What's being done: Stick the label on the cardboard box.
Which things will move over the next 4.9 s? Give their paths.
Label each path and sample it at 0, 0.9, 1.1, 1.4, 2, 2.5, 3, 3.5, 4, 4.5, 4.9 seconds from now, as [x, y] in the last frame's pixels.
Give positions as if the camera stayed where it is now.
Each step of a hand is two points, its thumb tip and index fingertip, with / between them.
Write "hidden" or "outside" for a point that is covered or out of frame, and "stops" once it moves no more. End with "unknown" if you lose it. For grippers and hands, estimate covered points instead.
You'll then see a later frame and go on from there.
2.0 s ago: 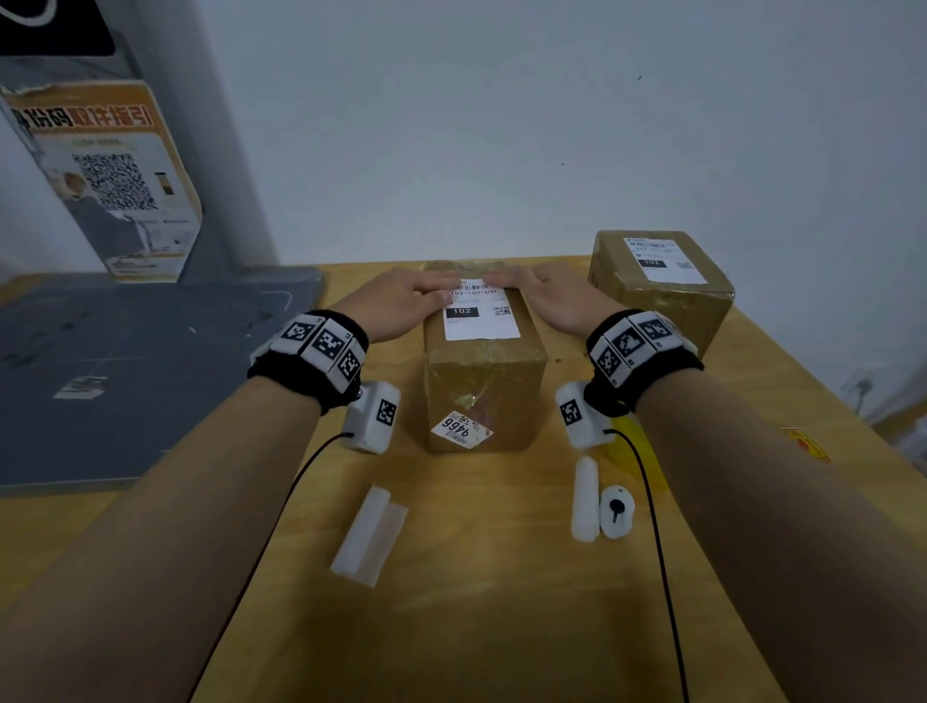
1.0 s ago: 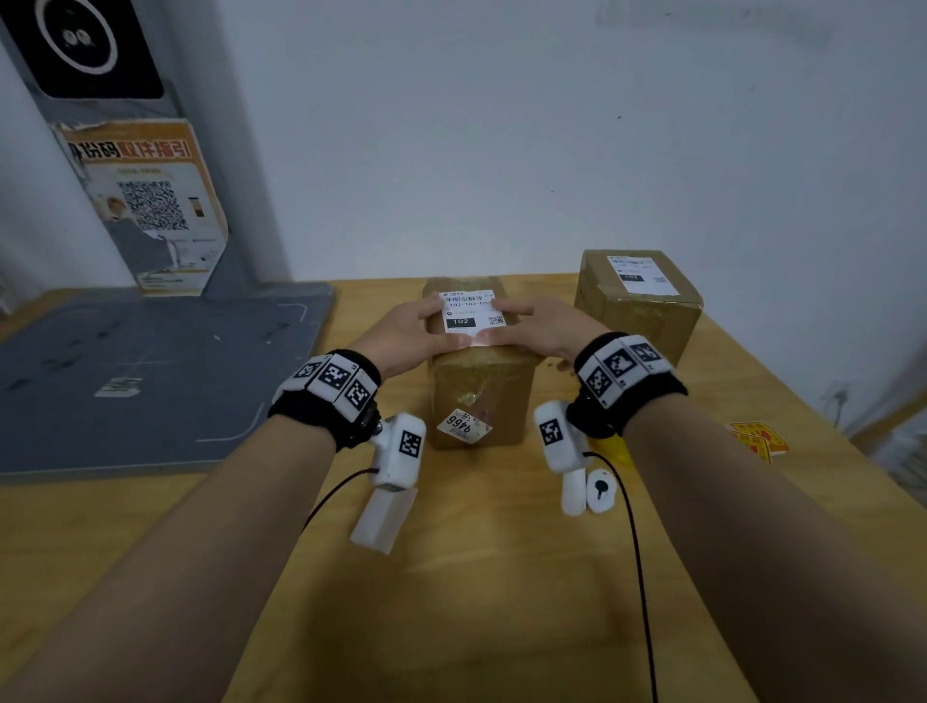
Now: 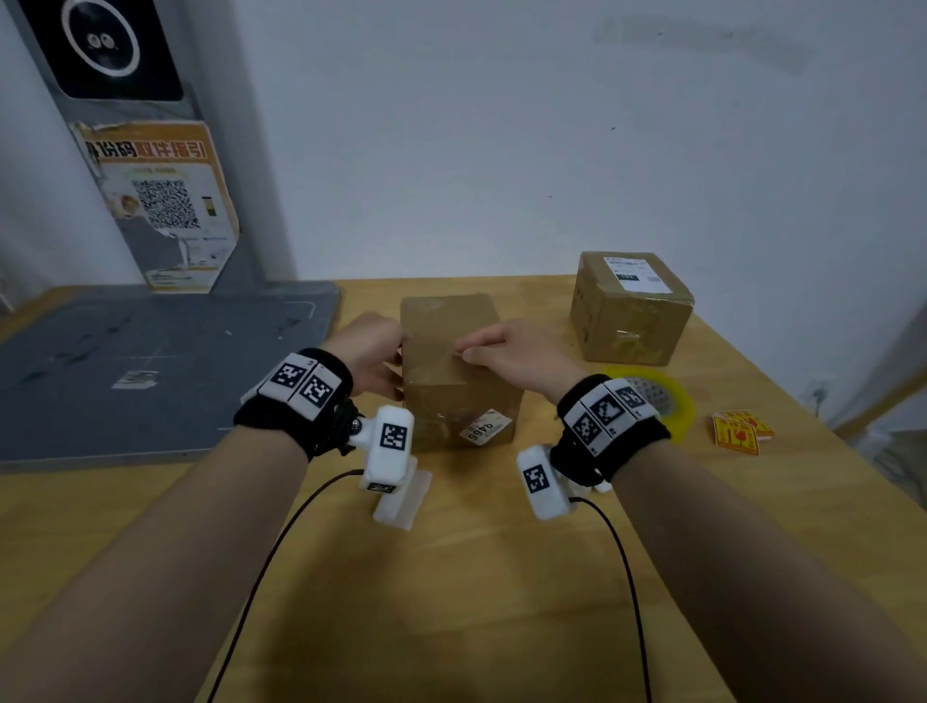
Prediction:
tall cardboard box with 9466 tag: [456, 371] [477, 371] stops
yellow and red fragile sticker: [737, 432] [737, 432] [737, 431] [742, 428] [753, 357] [581, 282] [505, 301] [494, 311] [497, 310] [495, 310] [501, 319]
left hand: [409, 344]/[419, 354] [672, 375]/[694, 370] [681, 378]/[700, 373] [680, 368]/[695, 372] [668, 329]/[677, 339] [533, 263]/[544, 279] [479, 310]/[490, 320] [500, 324]/[509, 327] [505, 324]/[518, 329] [499, 327]/[514, 332] [492, 330]/[500, 357]
right hand: [465, 345]/[452, 344] [745, 438]/[753, 434] [737, 443]/[743, 431] [732, 452]/[744, 425] [744, 366]/[749, 382] [585, 267]/[576, 294] [507, 320]/[516, 305] [515, 332]/[509, 329] [521, 328]/[516, 323] [517, 333]/[512, 326] [527, 325]/[519, 331]

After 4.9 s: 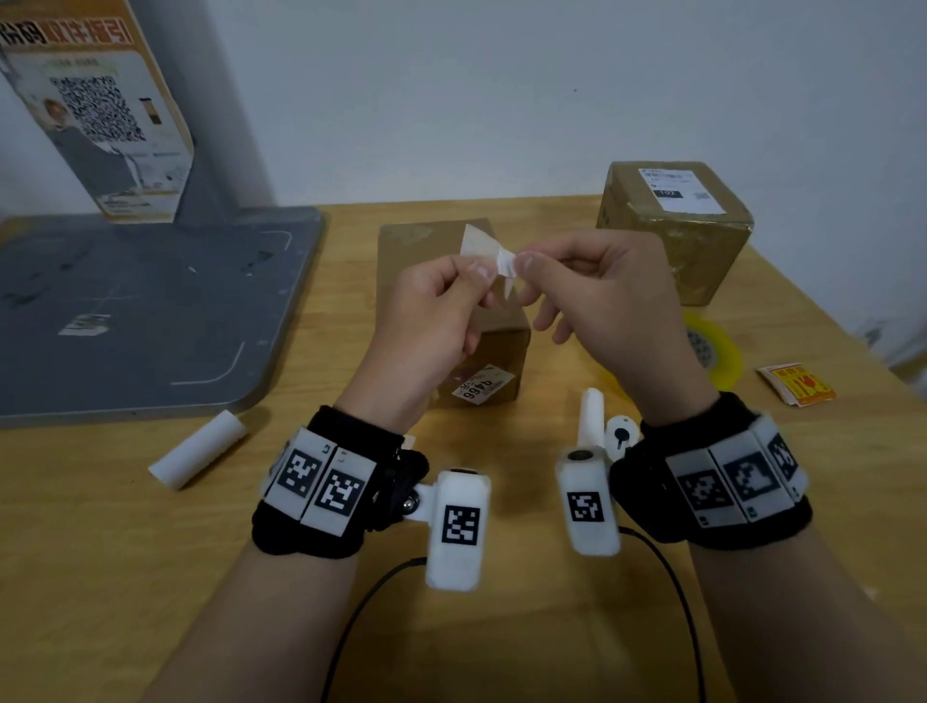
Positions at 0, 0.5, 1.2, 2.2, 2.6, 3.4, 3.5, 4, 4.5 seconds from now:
yellow and red fragile sticker: [488, 251] [656, 220] [842, 251] [466, 226] [446, 240] [439, 272] [438, 271] [436, 274] [428, 280]
white sticker backing paper: [482, 249] [532, 256] [752, 447] stops
left hand: [480, 266]/[489, 304] [504, 279]/[519, 309] [771, 341]/[797, 320] [445, 232]/[430, 255] [434, 252]/[404, 266] [433, 279]/[393, 272] [431, 279]/[390, 272] [428, 277]/[386, 277] [401, 272]/[374, 278]
right hand: [527, 259]/[516, 267] [685, 228]/[669, 235] [841, 278]/[835, 270] [500, 210]/[504, 225] [465, 242]/[487, 257] [453, 270]/[477, 272] [453, 270]/[477, 271] [453, 275]/[484, 276] [474, 268]/[498, 274]

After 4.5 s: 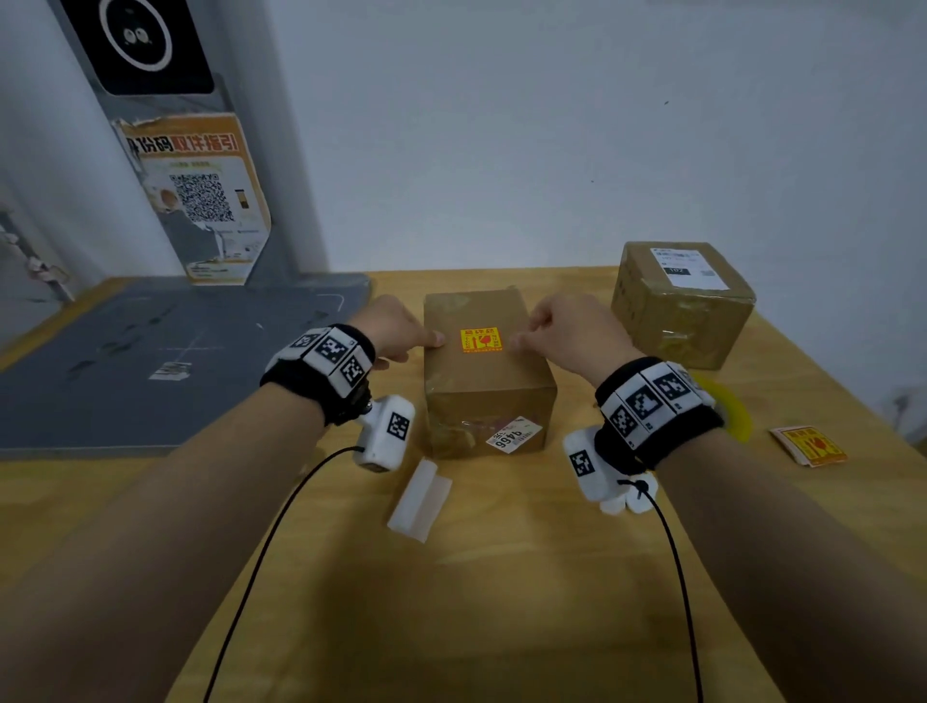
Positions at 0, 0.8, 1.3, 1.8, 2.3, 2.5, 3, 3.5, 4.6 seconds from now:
tall cardboard box with 9466 tag: [487, 373] [487, 373] [487, 373] [487, 373] [487, 373] [481, 380] [505, 348] [513, 355] [506, 292]
yellow and red fragile sticker: [481, 339] [481, 339] [481, 339] [481, 339] [481, 339] [478, 346] [538, 317] hidden hidden
left hand: [445, 334]/[421, 338] [449, 340]/[428, 339] [448, 340]/[434, 342] [448, 338]/[434, 346] [447, 338]/[439, 350] [438, 339]/[437, 354] [479, 316]/[475, 353] [492, 334]/[482, 334] [482, 278]/[489, 287]
right hand: [508, 332]/[528, 338] [463, 334]/[457, 330] [469, 333]/[465, 333] [488, 337]/[491, 352] [499, 338]/[507, 365] [507, 350]/[516, 386] [540, 354]/[537, 328] [544, 333]/[558, 332] [541, 276]/[542, 278]

